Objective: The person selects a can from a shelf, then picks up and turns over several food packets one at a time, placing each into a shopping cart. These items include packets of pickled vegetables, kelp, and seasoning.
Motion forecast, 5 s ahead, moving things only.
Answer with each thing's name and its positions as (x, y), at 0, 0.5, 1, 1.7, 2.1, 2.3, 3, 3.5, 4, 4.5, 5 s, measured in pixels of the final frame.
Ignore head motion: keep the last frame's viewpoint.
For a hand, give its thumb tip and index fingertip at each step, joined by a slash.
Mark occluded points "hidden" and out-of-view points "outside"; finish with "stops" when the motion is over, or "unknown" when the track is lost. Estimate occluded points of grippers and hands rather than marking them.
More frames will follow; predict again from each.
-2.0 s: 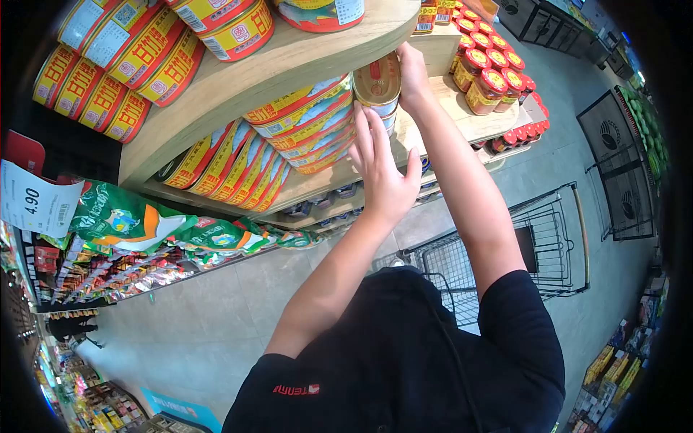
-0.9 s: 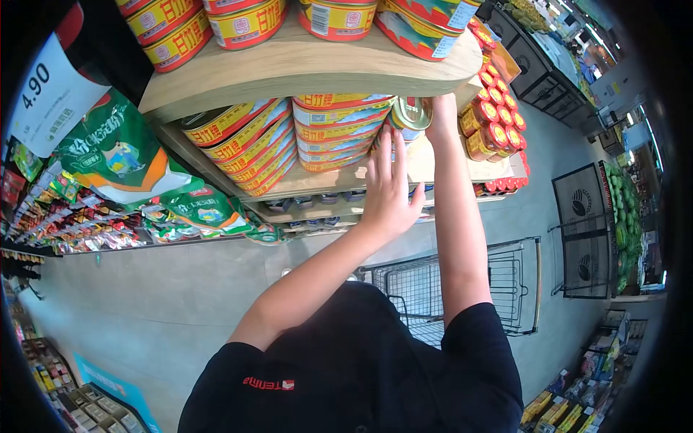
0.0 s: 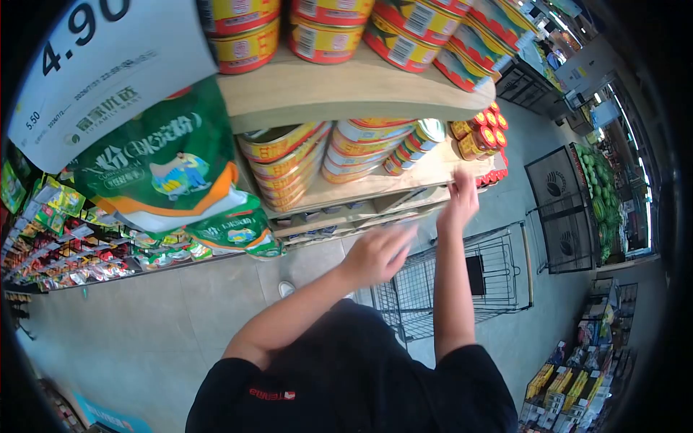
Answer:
wire shopping cart: (455, 281) (455, 281) (406, 290) (423, 313) (392, 337) (384, 337) (320, 349) (238, 335) (163, 323) (117, 324) (91, 324)
left hand: (400, 250)/(407, 228) (224, 343)/(221, 340) (290, 416)/(290, 415) (240, 425)/(240, 421) (234, 426)/(235, 424) (214, 427)/(217, 425) (176, 423)/(176, 421) (87, 356)/(90, 355) (121, 400)/(119, 396) (94, 381)/(95, 379) (61, 345)/(63, 345)
right hand: (464, 180)/(457, 173) (399, 310)/(405, 304) (388, 304)/(400, 294) (376, 355)/(378, 351) (340, 381)/(344, 379) (330, 381)/(332, 377) (265, 365)/(267, 362) (189, 349)/(193, 347) (136, 342)/(140, 340) (97, 335)/(100, 332) (82, 343)/(85, 341)

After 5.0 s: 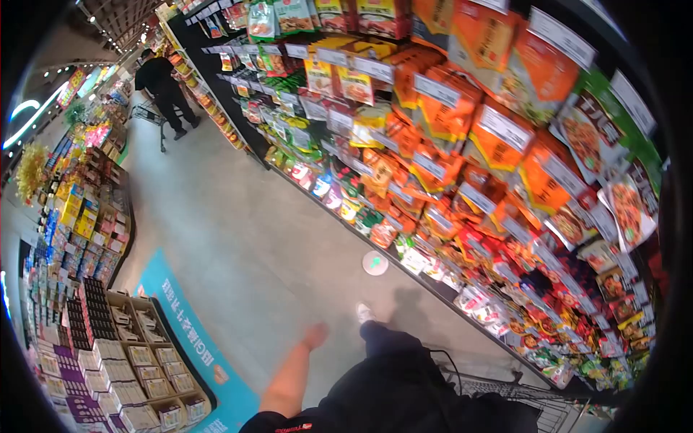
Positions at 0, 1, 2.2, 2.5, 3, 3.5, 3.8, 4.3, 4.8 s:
wire shopping cart: (525, 406) (426, 332) (361, 324) (335, 295) (325, 298) (305, 273) (307, 272) (312, 277) (305, 266)
left hand: (328, 329)/(326, 326) (215, 294)/(217, 296) (186, 233)/(187, 235) (182, 195)/(185, 197) (204, 151)/(207, 153) (225, 126)/(228, 127) (230, 125)/(233, 126) (228, 126)/(231, 127) (226, 120)/(229, 121)
right hand: (464, 406)/(467, 404) (360, 340)/(366, 337) (256, 267)/(263, 268) (231, 225)/(236, 229) (242, 222)/(248, 224) (232, 188)/(243, 190) (235, 186)/(242, 189) (246, 187)/(250, 192) (246, 167)/(250, 173)

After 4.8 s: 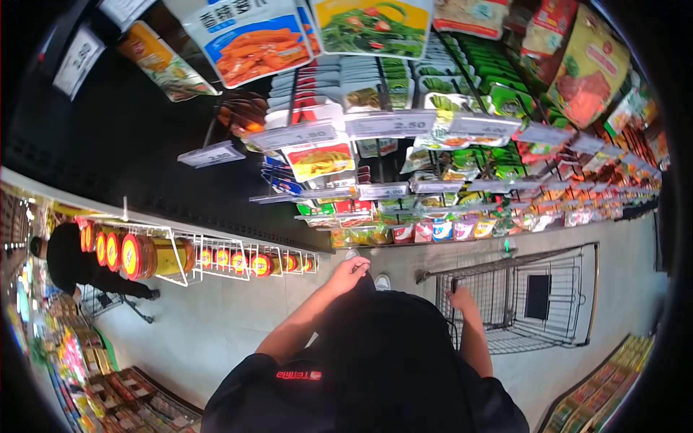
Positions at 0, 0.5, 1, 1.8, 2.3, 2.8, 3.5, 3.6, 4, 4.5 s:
wire shopping cart: (514, 300) (519, 299) (519, 299) (519, 299) (519, 299) (519, 299) (519, 299) (519, 299) (519, 299) (487, 314)
white and red pickled cabbage packet: (319, 158) (319, 158) (322, 154) (377, 236) (367, 239) (334, 237) (497, 269) (495, 291) (460, 323) (440, 307)
left hand: (367, 267)/(369, 263) (354, 226)/(359, 218) (306, 182)/(290, 164) (363, 265)/(365, 255) (362, 230)/(370, 218) (359, 231)/(380, 245) (416, 269)/(418, 260) (420, 274)/(421, 267) (426, 291)/(429, 285) (439, 287)/(441, 277)
right hand: (447, 292)/(455, 291) (402, 200)/(402, 202) (347, 184)/(360, 144) (400, 242)/(390, 240) (401, 300)/(395, 275) (430, 264)/(409, 250) (503, 277)/(509, 274) (499, 297)/(504, 297) (463, 329)/(468, 333) (446, 316)/(450, 317)

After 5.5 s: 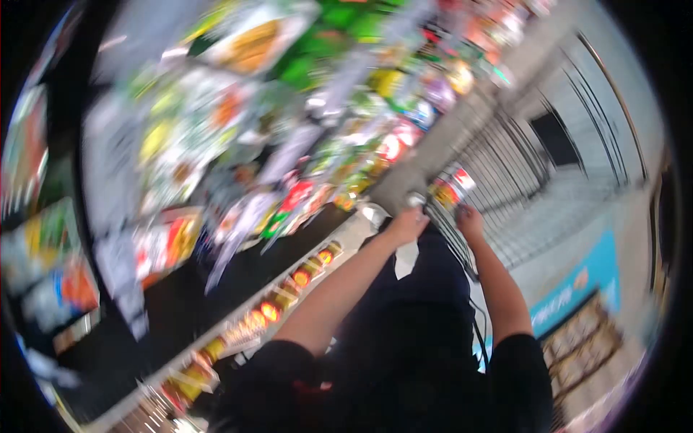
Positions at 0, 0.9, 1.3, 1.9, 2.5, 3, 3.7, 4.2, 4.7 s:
wire shopping cart: (520, 168) (529, 182) stops
white and red pickled cabbage packet: (168, 240) (174, 252) (182, 260) (229, 325) (200, 369) (206, 342) (397, 269) (476, 197) (455, 187)
left hand: (425, 220)/(421, 209) (177, 290)/(152, 288) (173, 298)/(171, 294) (217, 335)/(218, 332) (196, 362)/(210, 383) (197, 333)/(210, 343) (341, 285)/(331, 261) (423, 269)/(422, 256) (420, 272)/(420, 259)
right hand: (461, 214)/(459, 208) (172, 267)/(160, 236) (183, 266)/(177, 230) (221, 333)/(217, 321) (231, 356)/(220, 348) (233, 357)/(228, 341) (414, 285)/(413, 268) (477, 206)/(480, 204) (453, 199)/(456, 204)

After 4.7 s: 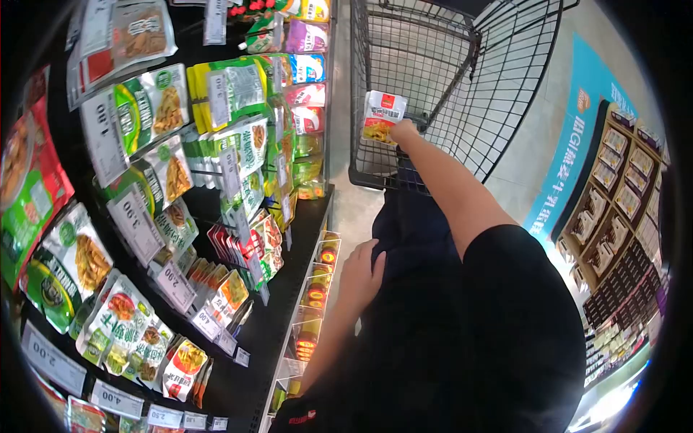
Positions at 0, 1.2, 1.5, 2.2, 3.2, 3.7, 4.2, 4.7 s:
white and red pickled cabbage packet: (382, 117) (375, 135) stops
white and red pickled cabbage packet: (183, 368) (188, 367) (205, 373) (227, 387) (236, 403) (237, 394) (224, 381) (302, 251)
left hand: (382, 256)/(375, 242) (210, 381)/(197, 380) (212, 393)/(205, 389) (233, 403)/(231, 397) (240, 410)/(231, 397) (233, 410)/(225, 398) (237, 404)/(228, 389) (359, 334)/(347, 315)
right hand: (391, 128)/(399, 129) (210, 387)/(174, 379) (206, 387)/(190, 380) (218, 404)/(215, 400) (222, 429)/(212, 428) (240, 409)/(247, 406) (260, 419)/(230, 415) (331, 288)/(317, 256)

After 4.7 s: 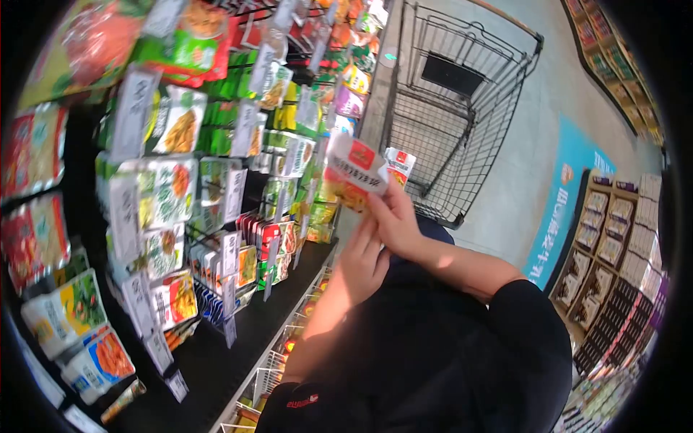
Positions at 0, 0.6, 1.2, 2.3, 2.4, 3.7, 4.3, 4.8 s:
white and red pickled cabbage packet: (355, 173) (396, 168) (394, 165) hidden hidden hidden hidden hidden
white and green kelp packet: hidden hidden hidden (161, 275) (161, 269) (238, 332) (235, 317) (232, 353)
left hand: (382, 246)/(378, 217) (404, 239)/(402, 222) (404, 240)/(400, 227) (326, 306)/(317, 296) (326, 308)/(315, 298) (236, 341)/(230, 325) (232, 340)/(223, 320) (227, 356)/(222, 331)
right hand: (371, 194)/(367, 170) (401, 171)/(411, 167) (401, 174)/(408, 168) (187, 274)/(165, 261) (173, 265)/(147, 245) (238, 313)/(236, 314) (243, 301)/(243, 305) (246, 350)/(246, 353)

